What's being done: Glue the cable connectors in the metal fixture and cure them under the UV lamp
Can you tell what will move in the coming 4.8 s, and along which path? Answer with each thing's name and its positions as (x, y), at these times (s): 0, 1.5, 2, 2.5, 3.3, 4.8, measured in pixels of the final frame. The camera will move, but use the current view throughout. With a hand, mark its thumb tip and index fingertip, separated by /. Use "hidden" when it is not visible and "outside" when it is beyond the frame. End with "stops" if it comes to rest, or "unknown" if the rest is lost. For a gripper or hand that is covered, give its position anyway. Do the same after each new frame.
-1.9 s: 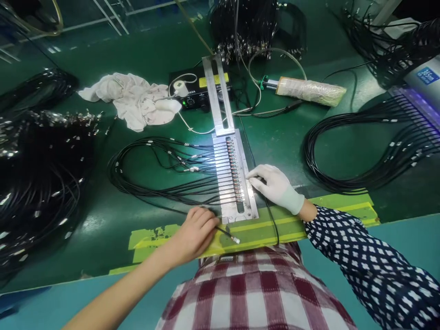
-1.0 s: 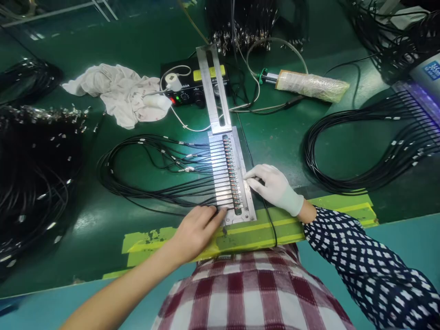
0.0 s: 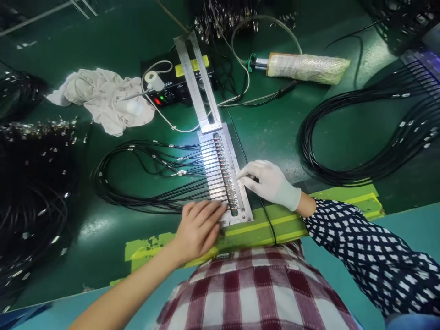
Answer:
glue syringe with white label and green cap: (261, 63) (250, 74) (321, 72) (338, 159) (400, 80) (262, 115)
tape-wrapped cardboard sleeve: (307, 68) (299, 93) (293, 138) (285, 209) (243, 128) (270, 72)
left hand: (216, 225)/(227, 210) (217, 228)/(218, 217) (217, 228)/(218, 214) (262, 272)/(246, 205) (236, 162)/(226, 129) (205, 134)/(201, 133)
right hand: (243, 178)/(239, 180) (278, 74)/(294, 82) (325, 103)/(288, 106) (338, 220)/(282, 169) outside/(410, 58) (247, 120)/(244, 113)

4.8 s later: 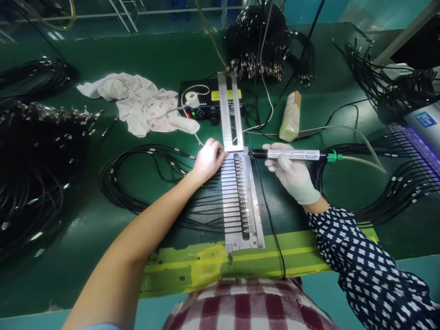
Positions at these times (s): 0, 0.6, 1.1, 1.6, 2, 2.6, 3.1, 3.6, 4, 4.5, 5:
glue syringe with white label and green cap: (297, 155) (287, 166) (282, 169) (283, 168) (284, 169) (284, 167) (284, 167) (283, 166) (284, 167) (284, 167) (288, 164)
right hand: (279, 154)/(274, 146) (257, 165)/(254, 158) (253, 169)/(250, 158) (253, 167)/(250, 159) (254, 168)/(252, 160) (254, 167)/(251, 159) (254, 166)/(251, 159) (253, 166)/(250, 158) (254, 166)/(251, 158) (254, 166)/(251, 159) (260, 167)/(256, 154)

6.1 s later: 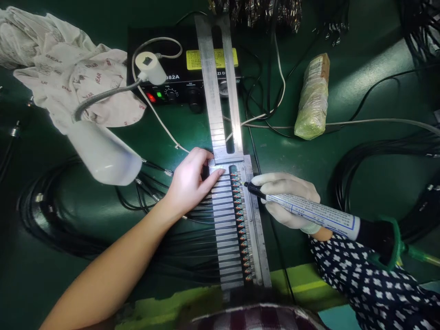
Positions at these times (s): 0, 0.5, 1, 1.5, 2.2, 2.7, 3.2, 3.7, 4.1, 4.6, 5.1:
glue syringe with white label and green cap: (323, 216) (324, 214) (322, 213) (326, 215) (325, 220) (327, 222) (325, 221) (324, 217) (335, 232) (329, 230) (330, 230)
right hand: (266, 201)/(260, 192) (265, 199)/(261, 192) (263, 198)/(258, 191) (269, 199)/(265, 187) (264, 204)/(259, 196) (266, 206)/(260, 198) (265, 206)/(260, 198) (265, 199)/(259, 192) (272, 215)/(268, 203) (268, 214)/(262, 203) (267, 213)/(262, 202)

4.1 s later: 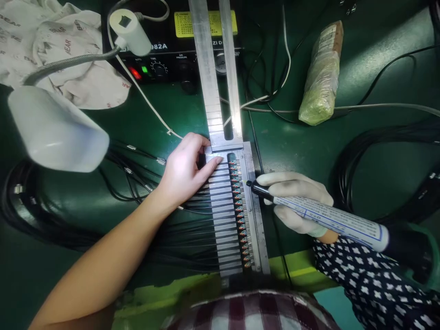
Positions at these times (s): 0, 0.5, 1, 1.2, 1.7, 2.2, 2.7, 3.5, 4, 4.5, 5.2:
glue syringe with white label and green cap: (345, 224) (338, 221) (340, 221) (337, 218) (340, 232) (341, 230) (341, 229) (340, 226) (350, 233) (343, 240) (344, 240)
right hand: (274, 205)/(271, 193) (269, 204)/(264, 192) (269, 203)/(265, 192) (268, 201)/(265, 190) (269, 215)/(268, 202) (269, 213)/(267, 199) (270, 212)/(267, 198) (269, 208)/(266, 197) (279, 212)/(276, 199) (270, 221)/(268, 206) (273, 221)/(270, 208)

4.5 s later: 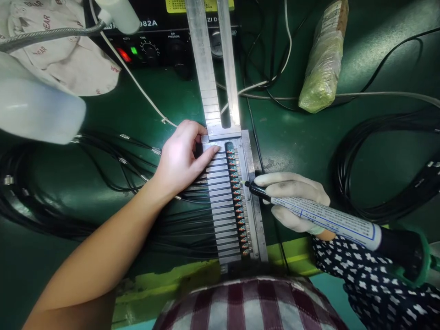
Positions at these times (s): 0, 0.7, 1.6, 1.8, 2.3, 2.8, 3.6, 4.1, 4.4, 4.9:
glue syringe with white label and green cap: (341, 224) (342, 224) (341, 222) (340, 220) (361, 241) (340, 233) (341, 232) (344, 245) (344, 242) (346, 245)
right hand: (267, 208)/(266, 192) (270, 208)/(268, 194) (271, 206)/(267, 193) (270, 205)/(266, 192) (277, 214)/(275, 201) (270, 215)/(268, 201) (269, 212)/(267, 199) (272, 224)/(270, 211) stops

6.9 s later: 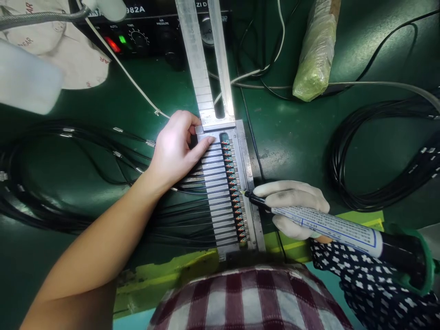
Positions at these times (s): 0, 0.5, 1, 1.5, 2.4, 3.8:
glue syringe with white label and green cap: (342, 232) (340, 230) (338, 229) (340, 245) (343, 244) (359, 259)
right hand: (272, 215)/(265, 204) (271, 214)/(265, 203) (268, 213)/(265, 201) (269, 221)/(266, 212) (271, 219)/(267, 213) (281, 227)/(274, 223)

